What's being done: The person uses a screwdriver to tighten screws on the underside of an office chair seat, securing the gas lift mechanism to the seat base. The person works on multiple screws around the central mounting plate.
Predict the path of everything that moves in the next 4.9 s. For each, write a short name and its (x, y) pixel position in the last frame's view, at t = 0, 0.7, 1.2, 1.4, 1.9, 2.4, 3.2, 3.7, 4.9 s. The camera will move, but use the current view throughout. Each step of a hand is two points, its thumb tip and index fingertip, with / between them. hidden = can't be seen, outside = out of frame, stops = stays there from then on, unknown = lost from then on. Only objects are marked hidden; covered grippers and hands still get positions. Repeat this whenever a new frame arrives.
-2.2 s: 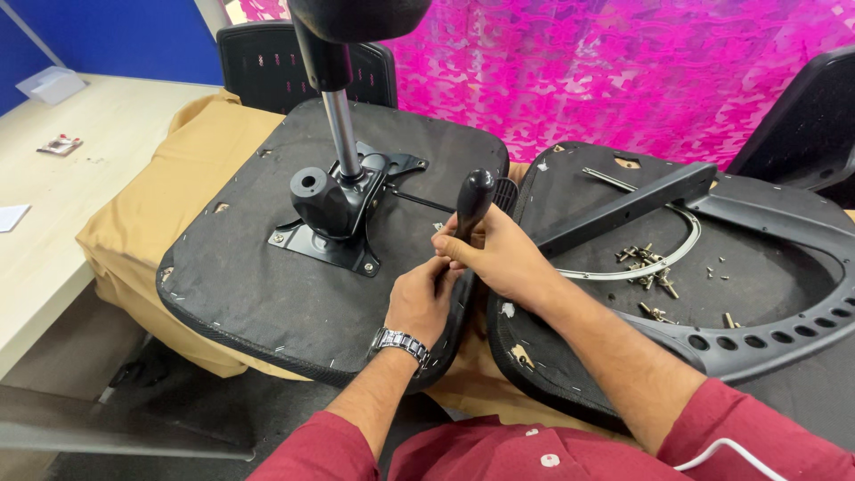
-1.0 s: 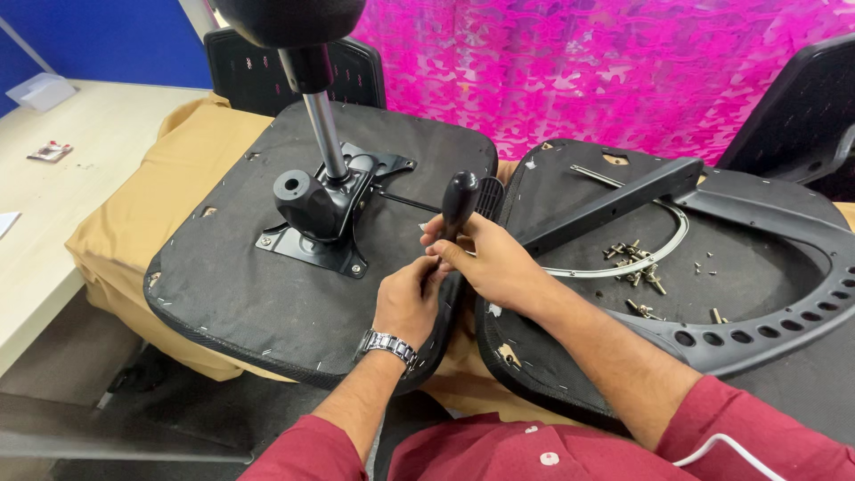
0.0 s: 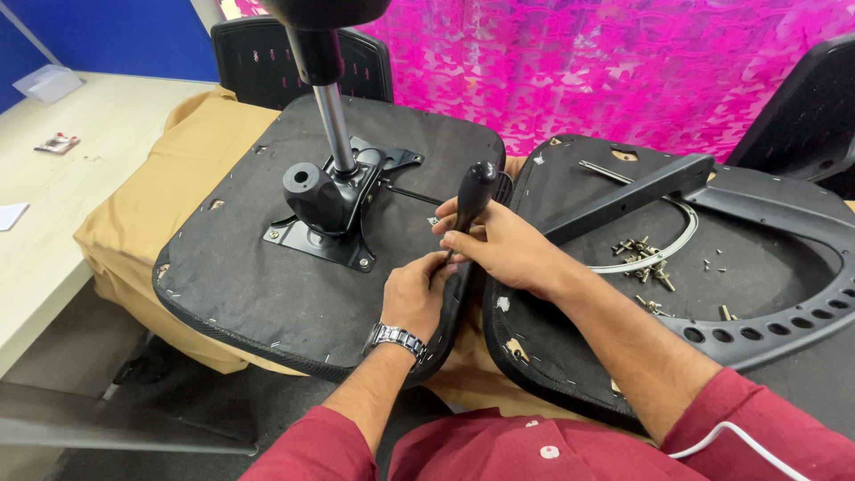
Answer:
black-handled screwdriver: (466, 216) (461, 222) (448, 227) (463, 226) (455, 224) (471, 220) (454, 218) (452, 224) (453, 225)

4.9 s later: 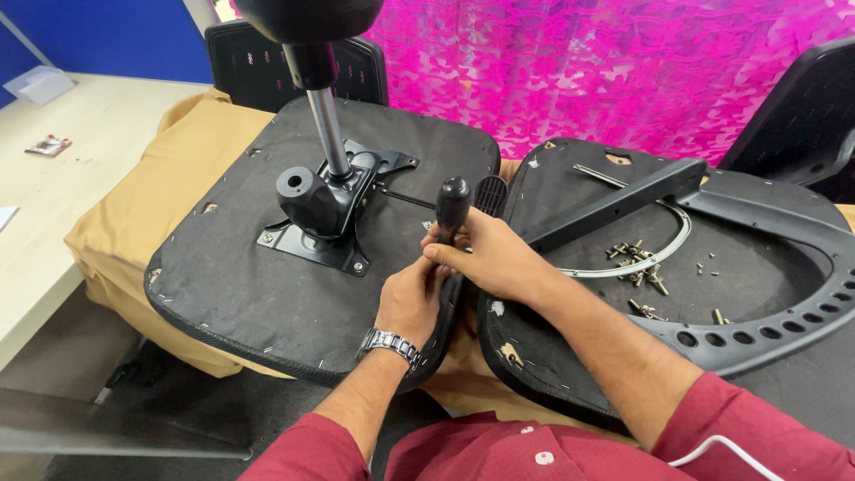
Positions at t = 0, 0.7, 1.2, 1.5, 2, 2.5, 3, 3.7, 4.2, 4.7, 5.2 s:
right hand: (429, 252)/(432, 233) (434, 250)/(448, 235) (439, 244)/(437, 220) (437, 245)/(453, 226) (433, 248)/(431, 220) (433, 250)/(435, 233) (436, 248)/(453, 228) (430, 255)/(433, 235) (434, 254)/(450, 235) (431, 255)/(439, 235) (440, 246)/(434, 228)

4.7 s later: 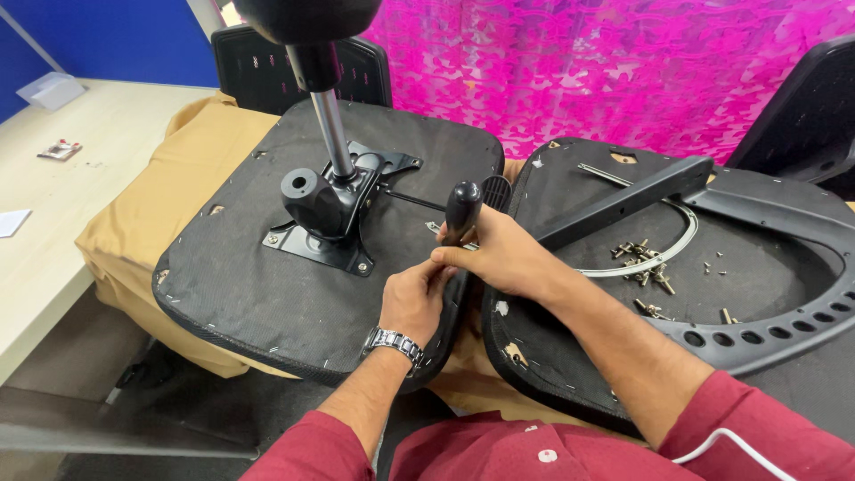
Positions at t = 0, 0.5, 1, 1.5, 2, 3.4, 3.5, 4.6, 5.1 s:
black-handled screwdriver: (456, 230) (456, 223) (451, 221) (445, 225) (438, 227) (450, 228) (446, 225) (454, 223) (446, 235)

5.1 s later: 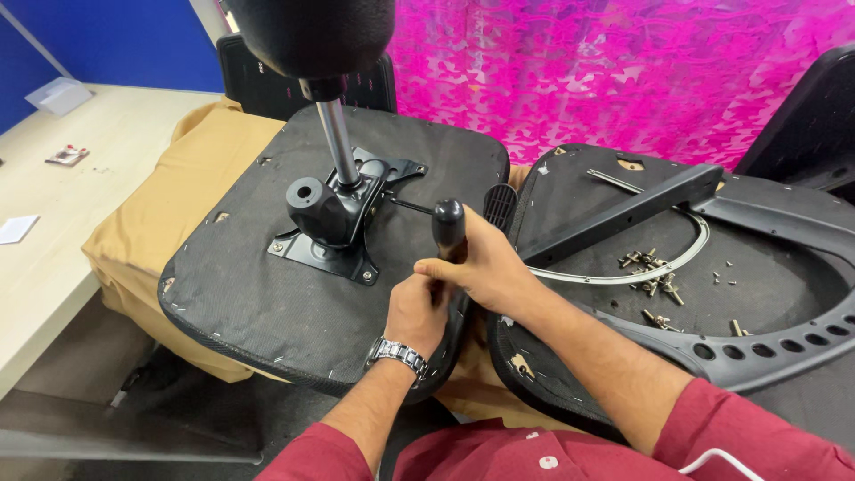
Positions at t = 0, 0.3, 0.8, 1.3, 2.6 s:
right hand: (423, 267)/(446, 242) (430, 269)/(423, 259) (437, 261)/(431, 237) (429, 266)/(440, 243) (443, 263)/(434, 236)

